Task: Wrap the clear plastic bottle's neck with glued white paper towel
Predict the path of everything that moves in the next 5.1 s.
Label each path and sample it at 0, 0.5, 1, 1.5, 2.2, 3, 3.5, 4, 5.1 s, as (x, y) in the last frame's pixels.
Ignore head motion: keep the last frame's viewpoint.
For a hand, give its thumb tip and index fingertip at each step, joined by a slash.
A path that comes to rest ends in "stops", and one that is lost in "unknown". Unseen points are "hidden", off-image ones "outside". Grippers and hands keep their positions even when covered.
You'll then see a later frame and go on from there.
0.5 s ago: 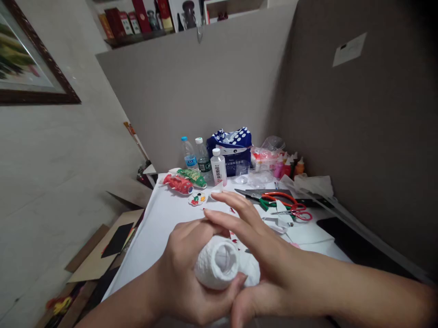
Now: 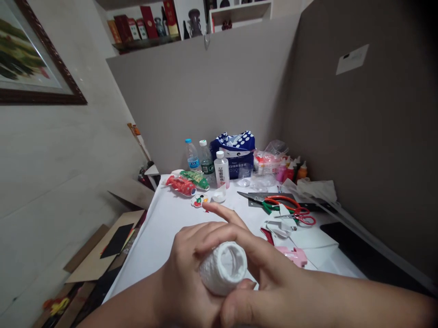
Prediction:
plastic bottle wrapped in white paper towel: (222, 268) (226, 273) (223, 269) (224, 269) (222, 269) (226, 244) (225, 239) (226, 259) (236, 253)
left hand: (252, 281)/(245, 244) (258, 300)/(255, 261) (251, 301)/(244, 264) (260, 295)/(257, 261) (254, 284)/(249, 255) (243, 259)/(239, 225) (241, 249)/(233, 218) (232, 275)/(245, 240) (237, 259)/(243, 234)
right hand: outside/(199, 257) (219, 325)/(214, 284) (218, 313)/(215, 276) (206, 300)/(211, 276) (218, 290)/(203, 249) (228, 259)/(216, 223) (279, 210)/(278, 241) (248, 257)/(244, 239) (250, 255)/(260, 258)

